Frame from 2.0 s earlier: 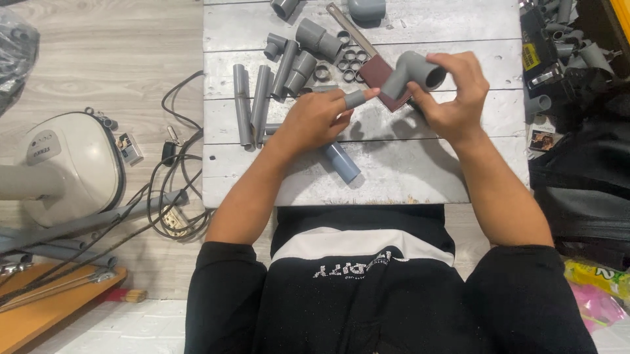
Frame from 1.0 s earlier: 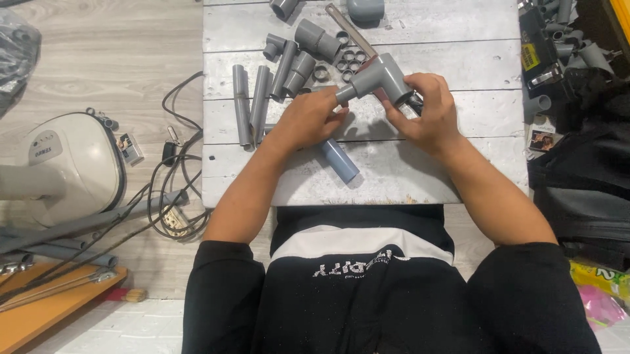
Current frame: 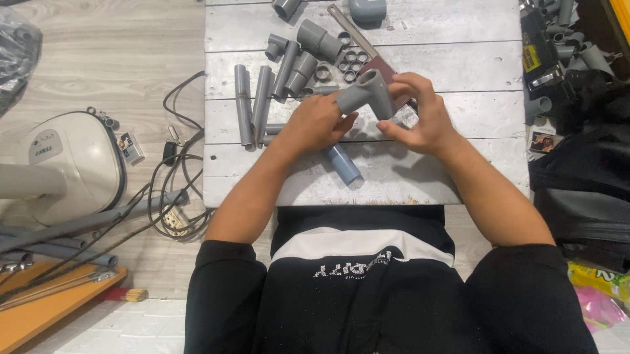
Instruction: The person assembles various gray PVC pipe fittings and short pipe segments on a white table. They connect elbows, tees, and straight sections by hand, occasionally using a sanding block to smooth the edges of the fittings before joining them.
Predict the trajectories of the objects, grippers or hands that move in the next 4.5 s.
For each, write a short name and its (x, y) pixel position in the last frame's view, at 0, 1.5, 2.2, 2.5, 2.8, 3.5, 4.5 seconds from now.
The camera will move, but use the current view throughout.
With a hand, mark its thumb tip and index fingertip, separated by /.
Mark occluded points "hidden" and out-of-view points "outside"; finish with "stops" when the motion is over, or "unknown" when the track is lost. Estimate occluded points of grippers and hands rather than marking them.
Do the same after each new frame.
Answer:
gray PVC elbow fitting: (368, 91) (427, 63) (369, 101) (362, 110) (364, 111) (366, 117) (375, 125)
left hand: (358, 115)/(345, 115) (352, 113)/(375, 89) (359, 121)/(351, 116) (359, 124)/(354, 117) (356, 129)/(348, 121) (367, 140)/(339, 130) (367, 144)/(346, 139)
right hand: (373, 123)/(393, 79) (422, 76)/(442, 67) (378, 115)/(394, 79) (369, 126)/(375, 97) (367, 131)/(375, 103) (374, 125)/(387, 113) (365, 130)/(384, 130)

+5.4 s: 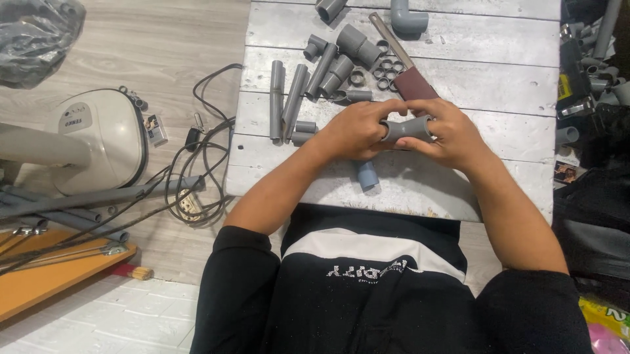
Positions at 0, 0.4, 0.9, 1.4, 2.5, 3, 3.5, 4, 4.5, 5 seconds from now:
gray PVC elbow fitting: (407, 130) (408, 133) (405, 140) (399, 147) (401, 138) (399, 137) (396, 139) (397, 135) (398, 134) (411, 113)
left hand: (401, 146)/(375, 142) (399, 147)/(374, 139) (397, 163)/(377, 147) (400, 171)/(396, 153) (393, 159)/(368, 142) (393, 154)/(367, 139) (392, 155)/(368, 140) (392, 149)/(372, 139) (392, 146)/(376, 137) (393, 122)/(375, 118)
right hand: (398, 140)/(410, 128) (395, 148)/(401, 138) (397, 147)/(404, 141) (397, 163)/(390, 151) (385, 150)/(390, 126) (388, 146)/(400, 136) (391, 147)/(400, 133) (395, 141)/(409, 136) (396, 139)/(415, 137) (409, 117)/(433, 127)

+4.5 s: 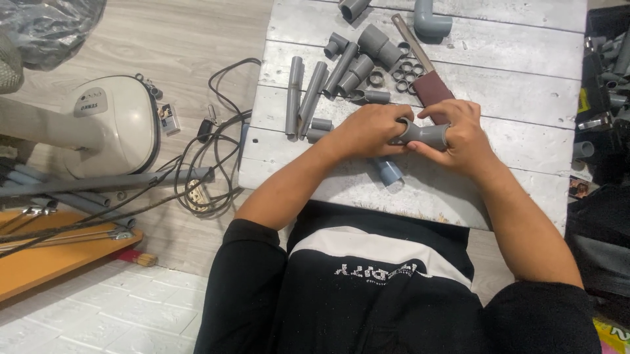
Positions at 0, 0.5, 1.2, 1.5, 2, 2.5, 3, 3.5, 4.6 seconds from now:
gray PVC elbow fitting: (423, 136) (437, 115) (425, 126) (420, 135) (423, 134) (419, 139) (430, 118) stops
short gray PVC sleeve: hidden (408, 108) (404, 100) (406, 106) (406, 109) (406, 122) (417, 123) (421, 133) (422, 133)
left hand: (408, 149)/(392, 139) (412, 124)/(393, 119) (411, 104)/(390, 115) (414, 112)/(404, 112) (412, 121)/(407, 113) (414, 133)/(397, 130) (416, 135)/(398, 132) (408, 145)/(401, 137) (420, 157)/(422, 151)
right hand: (412, 142)/(431, 141) (426, 121)/(451, 132) (440, 117)/(453, 139) (428, 117)/(441, 129) (425, 117)/(438, 109) (423, 126)/(428, 115) (415, 140)/(422, 115) (408, 140)/(410, 123) (413, 137)/(418, 122)

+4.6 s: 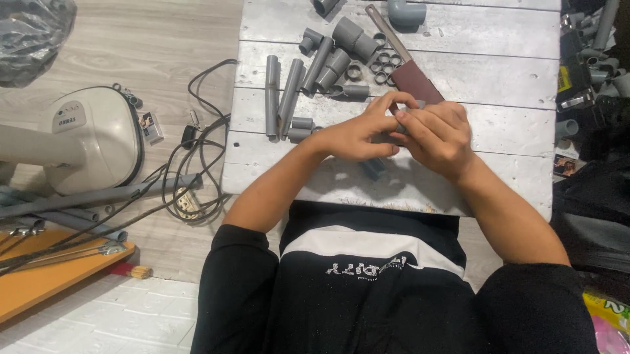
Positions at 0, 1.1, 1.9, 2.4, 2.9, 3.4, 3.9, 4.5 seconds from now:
short gray PVC sleeve: (402, 126) (407, 132) (405, 125) (407, 119) (410, 113) (412, 107) stops
left hand: (401, 150)/(403, 143) (400, 156)/(402, 152) (405, 151)/(402, 144) (406, 150)/(412, 145) (394, 143)/(410, 144) (397, 124)/(411, 101) (398, 113)/(409, 100) (398, 114)/(408, 99)
right hand: (392, 130)/(396, 115) (394, 135)/(399, 116) (395, 128)/(400, 112) (394, 125)/(395, 115) (398, 126)/(396, 128) (415, 103)/(412, 113) (408, 111)/(409, 110) (407, 111)/(408, 109)

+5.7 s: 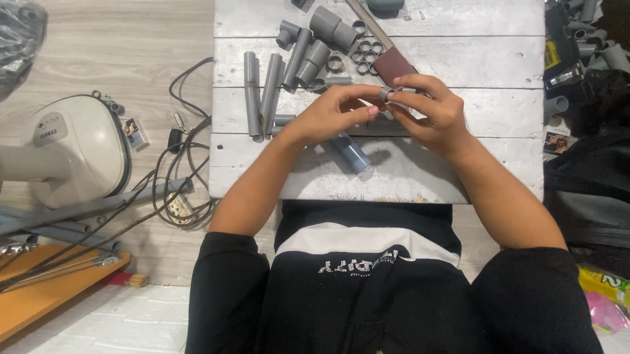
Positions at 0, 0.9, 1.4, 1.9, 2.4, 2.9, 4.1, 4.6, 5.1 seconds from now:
short gray PVC sleeve: (391, 95) (396, 97) (383, 109) (383, 113) (386, 114) hidden (387, 111) (383, 112) (395, 120)
thin gray PVC ring: (384, 94) (388, 95) (378, 108) (379, 111) (380, 114) hidden (378, 112) (376, 112) (385, 121)
left hand: (380, 110)/(391, 88) (378, 114)/(392, 89) (372, 126)/(379, 122) (373, 128)/(378, 123) (373, 128)/(383, 119) (382, 130)/(381, 120) (370, 131)/(366, 126) (380, 148)/(401, 126) (398, 160)/(367, 128)
right hand: (387, 101)/(387, 95) (390, 100)/(399, 91) (380, 111)/(380, 103) (379, 120)/(382, 110) (380, 123)/(383, 112) (374, 128)/(373, 119) (384, 114)/(387, 104) (388, 116)/(387, 105) (391, 119)/(396, 122)

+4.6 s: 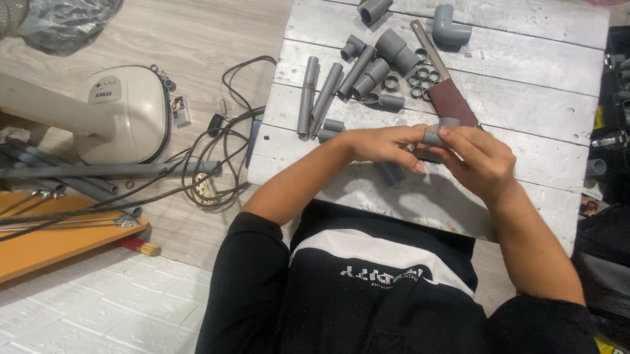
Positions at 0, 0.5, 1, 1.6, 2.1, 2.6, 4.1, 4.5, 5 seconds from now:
short gray PVC sleeve: (434, 136) (441, 147) (451, 121) (486, 105) (489, 112) stops
thin gray PVC ring: (427, 135) (431, 146) (420, 124) (422, 130) (426, 145) hidden hidden hidden hidden
left hand: (427, 169)/(450, 153) (437, 185)/(412, 148) (422, 155)/(455, 132) (426, 164)/(460, 126) (429, 189)/(435, 138) (429, 197)/(447, 151) (427, 176)/(455, 138) (434, 182)/(457, 139) (440, 191)/(466, 143)
right hand: (437, 141)/(439, 130) (437, 145)/(440, 149) (451, 127)/(449, 124) (477, 106)/(489, 88) (416, 153)/(419, 136) (417, 148)/(428, 133) (418, 155)/(424, 140) (418, 149)/(427, 135) (421, 142)/(430, 133)

